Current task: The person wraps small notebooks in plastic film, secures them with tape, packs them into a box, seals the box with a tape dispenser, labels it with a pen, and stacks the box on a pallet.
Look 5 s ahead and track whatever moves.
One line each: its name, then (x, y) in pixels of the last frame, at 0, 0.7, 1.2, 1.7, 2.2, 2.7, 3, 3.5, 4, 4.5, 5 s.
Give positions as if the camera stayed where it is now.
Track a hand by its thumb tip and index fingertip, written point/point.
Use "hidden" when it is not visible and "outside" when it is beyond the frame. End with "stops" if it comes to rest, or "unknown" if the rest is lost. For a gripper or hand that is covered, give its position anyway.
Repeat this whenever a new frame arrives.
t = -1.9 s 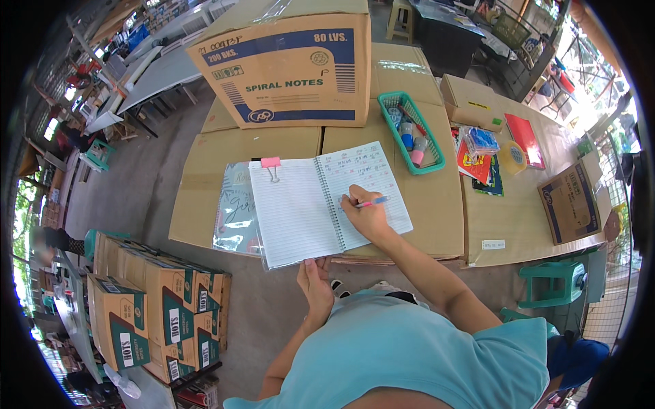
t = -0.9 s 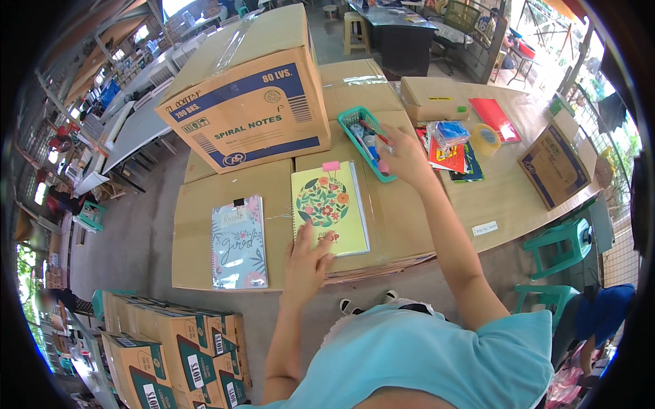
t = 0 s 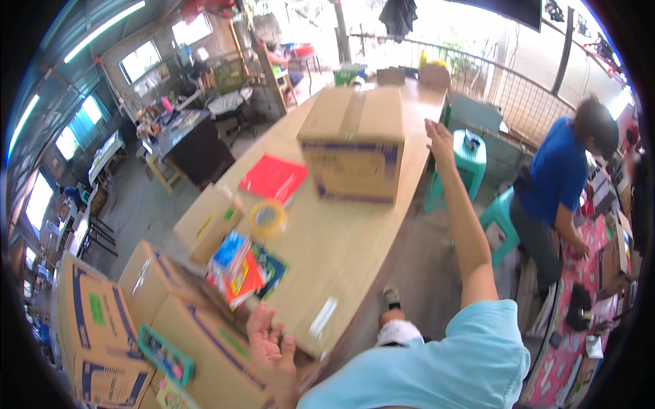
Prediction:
sealed cardboard box with purple print: (355, 143) (374, 157) (382, 160) (379, 176) (400, 262) outside outside hidden hidden hidden outside
left hand: (296, 334)/(264, 307) (318, 193)/(314, 194) (371, 209)/(364, 210) (404, 229)/(395, 226) (449, 319)/(438, 307) outside outside unknown
right hand: (430, 122)/(428, 123) (443, 127)/(430, 138) (376, 99)/(361, 107) (353, 116)/(338, 128) (355, 171)/(335, 188) outside outside unknown

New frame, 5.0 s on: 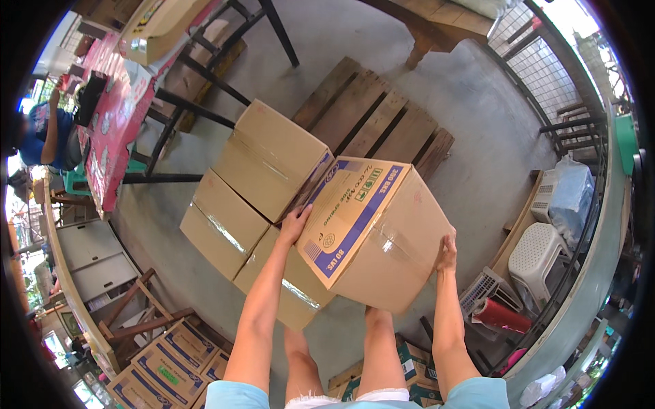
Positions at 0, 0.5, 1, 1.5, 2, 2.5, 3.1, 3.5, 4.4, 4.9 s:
sealed cardboard box with purple print: (370, 231) (340, 212) (324, 222) (324, 222) (324, 222) hidden hidden hidden hidden hidden
left hand: (312, 205)/(304, 207) (345, 251)/(325, 224) (319, 316)/(298, 294) (292, 408)/(281, 394) outside outside outside outside (89, 383)/(96, 386) (115, 366)/(119, 372)
right hand: (448, 236)/(447, 225) (396, 223)/(404, 213) (393, 269)/(397, 254) (439, 293)/(443, 284) (249, 403)/(242, 393) outside outside/(137, 404) (123, 391)/(119, 383) (101, 355)/(98, 354) (105, 354)/(99, 351)

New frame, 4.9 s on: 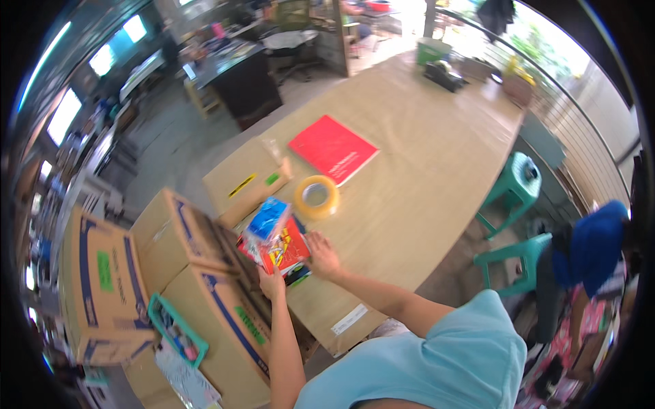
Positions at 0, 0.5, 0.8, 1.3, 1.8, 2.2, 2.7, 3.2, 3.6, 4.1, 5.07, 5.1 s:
green plastic basket of supplies: (177, 330) (177, 330) (166, 331) (205, 357) (411, 229) (444, 189) (451, 187) (449, 208) (447, 324) outside outside outside
blue handheld tape dispenser: (530, 170) (530, 170) (530, 170) (530, 170) (530, 170) (530, 170) (520, 169) (497, 200) (468, 300) outside hidden hidden
left hand: (264, 271)/(247, 266) (307, 352)/(292, 337) (251, 396)/(229, 392) (195, 387)/(202, 361) (412, 230)/(415, 220) (446, 181)/(441, 184) (451, 183)/(451, 187) (448, 219)/(443, 222) (451, 334)/(435, 331) outside unknown
right hand: (292, 266)/(294, 239) (220, 339)/(199, 327) (198, 370)/(182, 358) (252, 370)/(249, 368) (482, 245)/(483, 231) (515, 181)/(520, 175) (512, 178)/(523, 165) (494, 195)/(485, 198) (458, 297)/(444, 306) outside/(368, 398) outside outside

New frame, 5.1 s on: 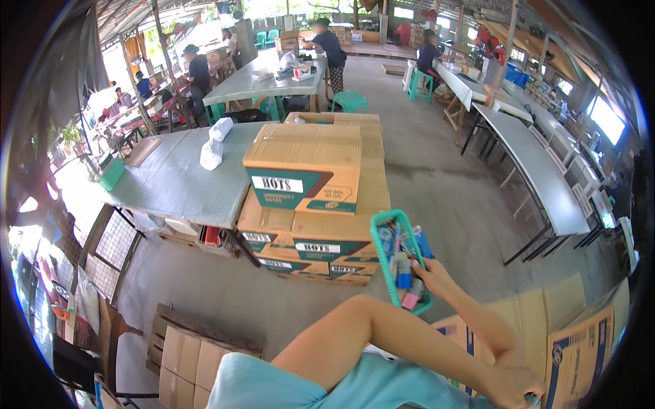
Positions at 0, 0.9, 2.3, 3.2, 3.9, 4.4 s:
green plastic basket of supplies: (400, 262) (500, 209) (560, 233) (599, 283) (617, 277) (624, 278)
blue handheld tape dispenser: (423, 244) (510, 202) (569, 238) (605, 289) (620, 283) hidden
left hand: (528, 405)/(531, 397) (537, 229)/(536, 234) (589, 145)/(586, 147) (605, 250)/(604, 255) (621, 251)/(621, 255) (619, 271)/(618, 275)
right hand: (413, 263)/(412, 273) (506, 208)/(503, 217) (564, 234)/(560, 240) (601, 284)/(598, 288) (618, 279)/(616, 282) (625, 279)/(624, 281)

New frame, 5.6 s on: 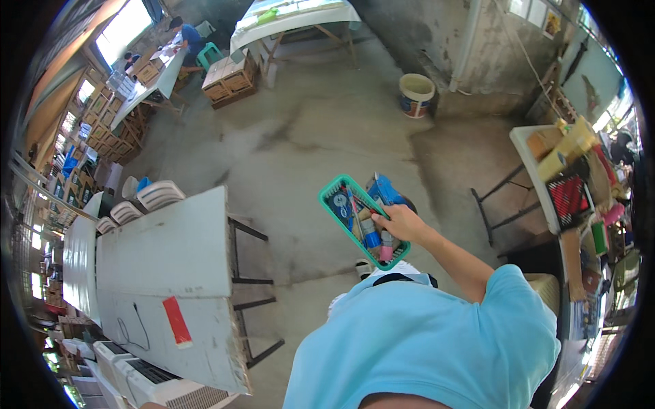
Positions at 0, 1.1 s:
green plastic basket of supplies: (363, 222) (237, 75)
blue handheld tape dispenser: (389, 194) (248, 62)
left hand: (309, 318)/(311, 308) (178, 86)/(181, 84)
right hand: (373, 217)/(374, 216) (240, 71)/(243, 71)

